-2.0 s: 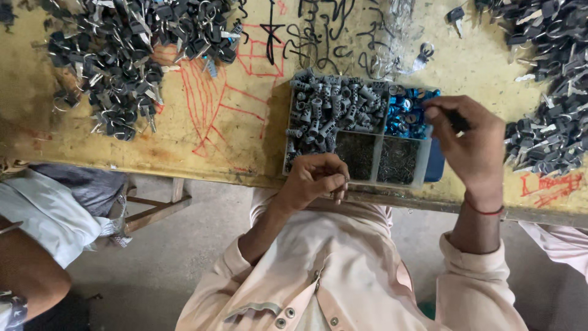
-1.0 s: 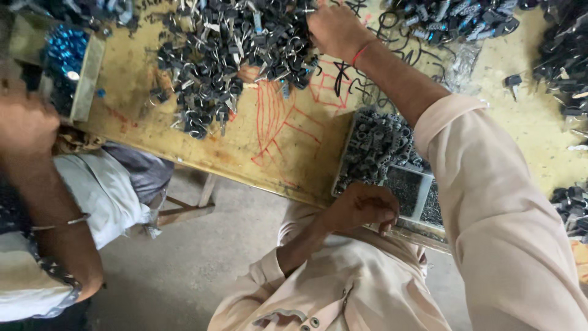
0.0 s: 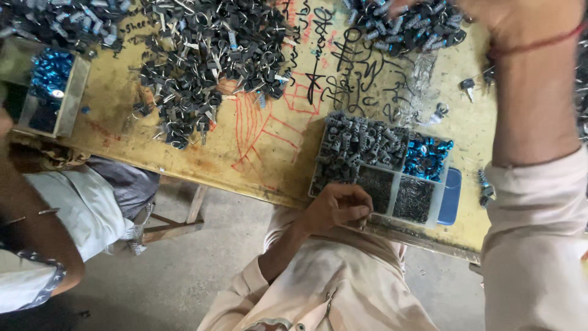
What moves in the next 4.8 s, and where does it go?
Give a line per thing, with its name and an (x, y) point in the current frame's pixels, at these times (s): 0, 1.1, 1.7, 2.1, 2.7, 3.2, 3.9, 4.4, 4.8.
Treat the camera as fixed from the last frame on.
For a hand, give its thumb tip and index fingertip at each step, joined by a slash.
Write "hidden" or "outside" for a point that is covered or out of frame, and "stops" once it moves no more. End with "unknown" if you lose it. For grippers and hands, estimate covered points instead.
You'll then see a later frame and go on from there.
right hand: outside (391, 217)/(389, 203) (458, 294)/(435, 311) (470, 287)/(457, 310) outside outside (379, 220)/(381, 206) (407, 213)/(408, 207) (371, 216)/(375, 203)

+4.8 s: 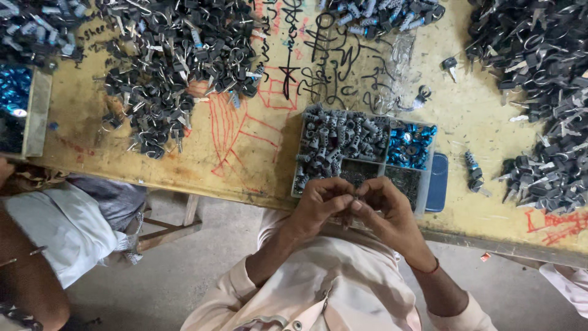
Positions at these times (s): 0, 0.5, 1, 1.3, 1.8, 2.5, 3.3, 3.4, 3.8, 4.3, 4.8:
left hand: (347, 199)/(352, 199) (347, 196)/(350, 196) (344, 199)/(349, 196) (345, 199)/(351, 198) (344, 201)/(348, 200) (340, 197)/(343, 197) (340, 204)/(343, 204) (338, 212)/(340, 211) (333, 212)/(335, 211) (333, 209)/(335, 208) (344, 205)/(346, 204)
right hand: (359, 208)/(363, 195) (374, 194)/(376, 187) (352, 208)/(352, 195) (355, 207)/(352, 195) (354, 201)/(354, 190) (348, 196)/(348, 184) (364, 183)/(366, 175) (373, 186)/(376, 179) (376, 177)/(377, 170) (366, 156)/(373, 147) (379, 192)/(374, 182)

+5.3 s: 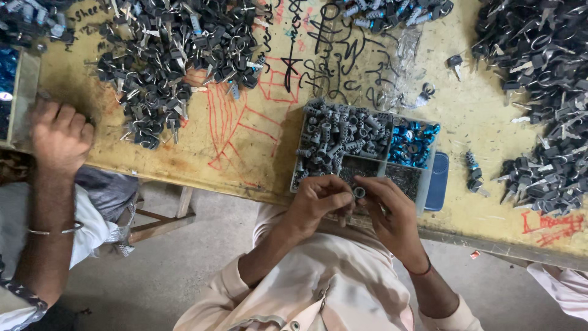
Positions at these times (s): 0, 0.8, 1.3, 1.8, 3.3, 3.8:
grey lock cylinder: (359, 192) (351, 195) (353, 194) (361, 196) (359, 205) (363, 206)
left hand: (347, 197)/(349, 199) (348, 201)/(347, 202) (351, 202)/(351, 197) (356, 201)/(359, 192) (346, 222)/(357, 212) (350, 219)/(362, 202)
right hand: (368, 200)/(360, 184) (373, 208)/(357, 189) (364, 210)/(356, 186) (407, 159)/(414, 155) (371, 207)/(362, 201) (358, 212)/(361, 195)

